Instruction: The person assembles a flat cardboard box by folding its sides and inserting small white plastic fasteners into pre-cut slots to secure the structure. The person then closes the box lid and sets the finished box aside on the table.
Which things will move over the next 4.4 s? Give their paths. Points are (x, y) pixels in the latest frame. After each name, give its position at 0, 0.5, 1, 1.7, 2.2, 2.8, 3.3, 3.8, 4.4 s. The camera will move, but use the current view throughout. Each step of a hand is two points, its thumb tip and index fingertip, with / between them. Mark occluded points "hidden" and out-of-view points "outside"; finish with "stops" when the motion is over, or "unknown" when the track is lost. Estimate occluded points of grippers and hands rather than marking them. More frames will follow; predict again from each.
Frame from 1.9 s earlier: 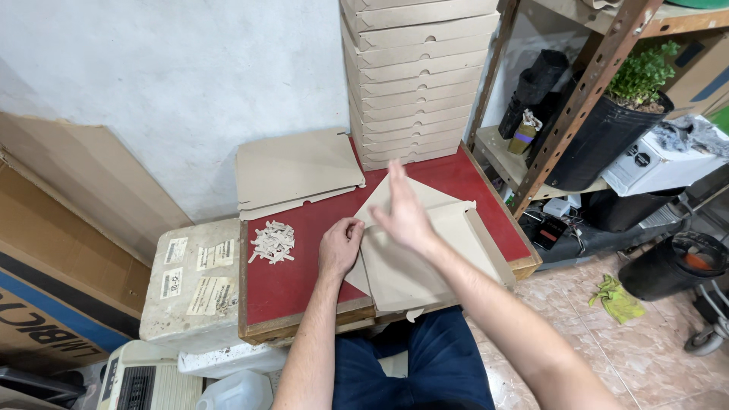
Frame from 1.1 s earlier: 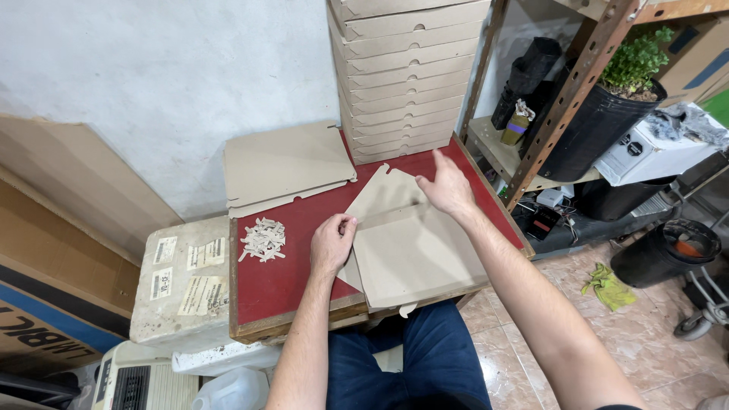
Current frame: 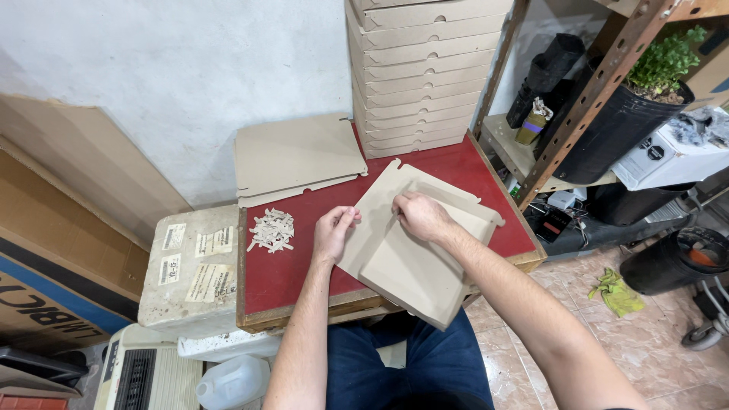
folded cardboard box tray: (429, 253) (416, 259) stops
left hand: (353, 208)/(358, 211) (358, 215)/(350, 203) (346, 218)/(349, 205) (346, 217)/(354, 210) (351, 216)/(352, 194) (351, 218)/(348, 194) (351, 221)/(358, 211) stops
right hand: (400, 217)/(401, 211) (374, 255)/(370, 251) (368, 212)/(363, 205) (365, 214)/(364, 210) (368, 215)/(363, 209) (369, 217)/(364, 212) (369, 218)/(367, 213) (360, 217)/(366, 212) (363, 220)/(365, 214)

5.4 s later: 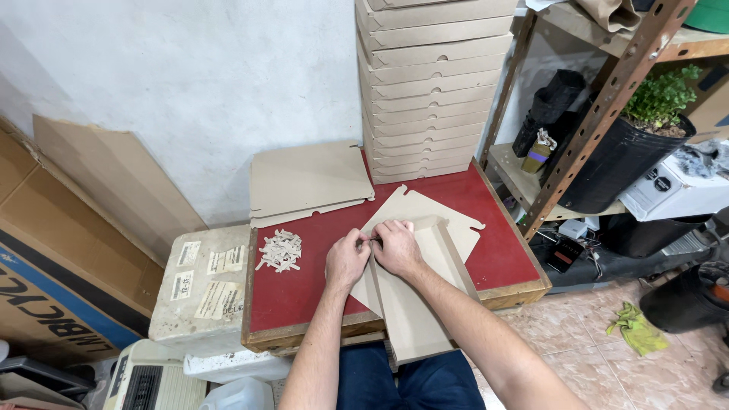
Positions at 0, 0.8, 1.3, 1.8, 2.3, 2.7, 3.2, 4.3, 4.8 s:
folded cardboard box tray: (425, 287) (427, 288) (441, 271) (436, 263) stops
left hand: (368, 243)/(367, 241) (363, 239)/(366, 241) (355, 231)/(359, 236) (357, 242)/(357, 231) (357, 242)/(358, 238) (359, 243)/(359, 236) (364, 242)/(367, 232) stops
right hand: (374, 243)/(375, 238) (376, 243)/(392, 237) (374, 283)/(378, 269) (378, 248)/(373, 237) (374, 237)/(373, 238) (377, 240)/(374, 237) stops

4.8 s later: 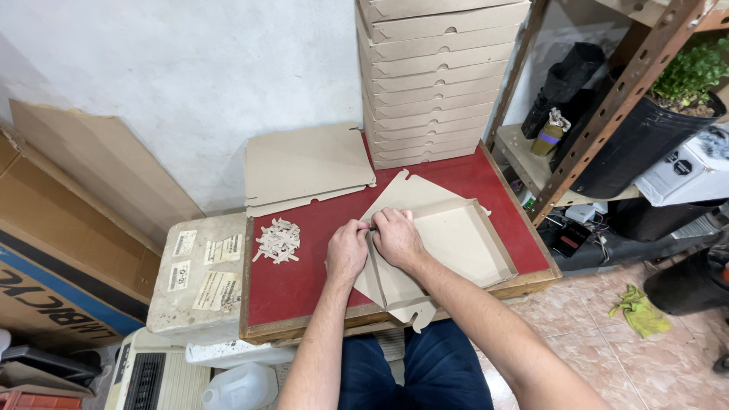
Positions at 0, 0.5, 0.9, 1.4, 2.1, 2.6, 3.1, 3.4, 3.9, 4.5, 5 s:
folded cardboard box tray: (441, 252) (442, 252) (454, 246) (474, 183) stops
flat die-cut cardboard sheet: (417, 243) (417, 243) (417, 241) (401, 270) (398, 294) (399, 303) (407, 297) (402, 298) (397, 303) stops
left hand: (365, 229)/(366, 228) (365, 230)/(369, 224) (374, 231)/(365, 222) (368, 243)/(371, 235) (358, 267)/(363, 252) (363, 271)/(372, 259) (375, 261)/(376, 245) (381, 259)/(377, 241) (378, 260)/(375, 252) (369, 272)/(376, 262) (365, 276)/(373, 261)
right hand: (379, 232)/(375, 226) (379, 227)/(378, 222) (386, 273)/(387, 251) (419, 201)/(411, 192) (405, 214)/(405, 208) (421, 220)/(419, 217) (410, 252)/(405, 232) (400, 254)/(397, 235) (391, 257)/(397, 251) (401, 263)/(398, 259) (440, 254)/(436, 251)

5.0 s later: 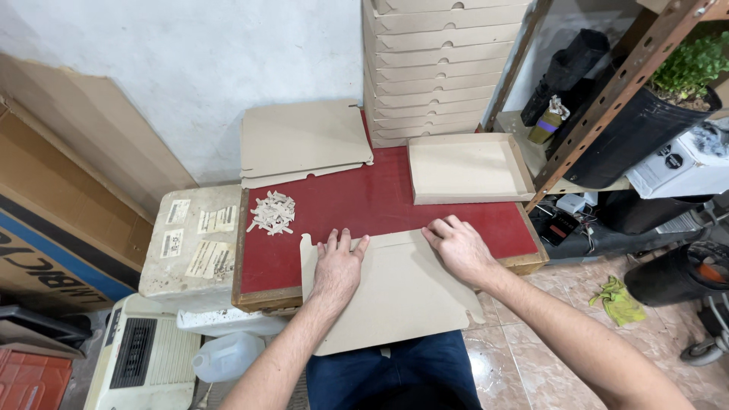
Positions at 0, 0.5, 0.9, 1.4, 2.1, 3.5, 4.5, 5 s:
flat die-cut cardboard sheet: (387, 290) (385, 290) (385, 291) (382, 297) (376, 307) (370, 302) stops
left hand: (356, 258)/(365, 243) (359, 257)/(366, 243) (360, 253)/(364, 239) (357, 260)/(352, 255) (339, 235)/(340, 211) (370, 237)/(356, 218) (371, 232)/(356, 217) (371, 231)/(356, 215)
right hand: (431, 241)/(428, 237) (401, 246)/(401, 242) (401, 253)/(391, 238) (429, 247)/(430, 230) (381, 240)/(381, 216) (376, 236)/(377, 215) stops

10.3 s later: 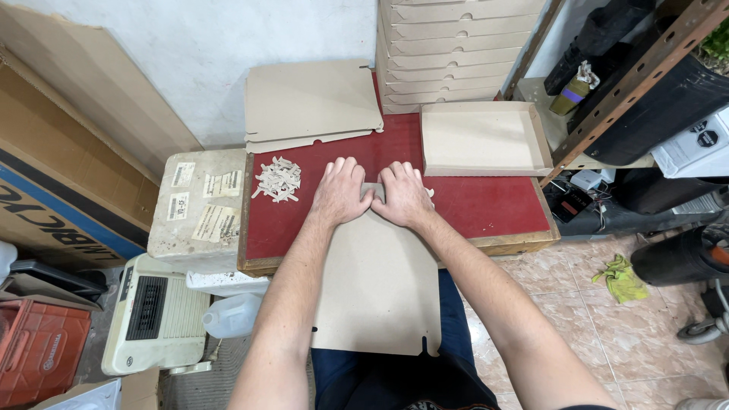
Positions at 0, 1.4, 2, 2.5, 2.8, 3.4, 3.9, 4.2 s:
flat die-cut cardboard sheet: (376, 266) (376, 275) (379, 274) (384, 275) (389, 267) (395, 252) (399, 244) (400, 245)
left hand: (373, 193)/(358, 184) (361, 207)/(366, 200) (357, 212)/(366, 198) (358, 214)/(359, 204) (341, 217)/(334, 215) (373, 191)/(381, 176) (369, 194)/(369, 197) (366, 200)/(370, 194)
right hand: (376, 200)/(382, 184) (387, 207)/(387, 205) (425, 206)/(420, 201) (423, 208)/(418, 201) (415, 210)/(427, 187) (390, 203)/(389, 183) (386, 197)/(391, 193) (400, 201)/(401, 200)

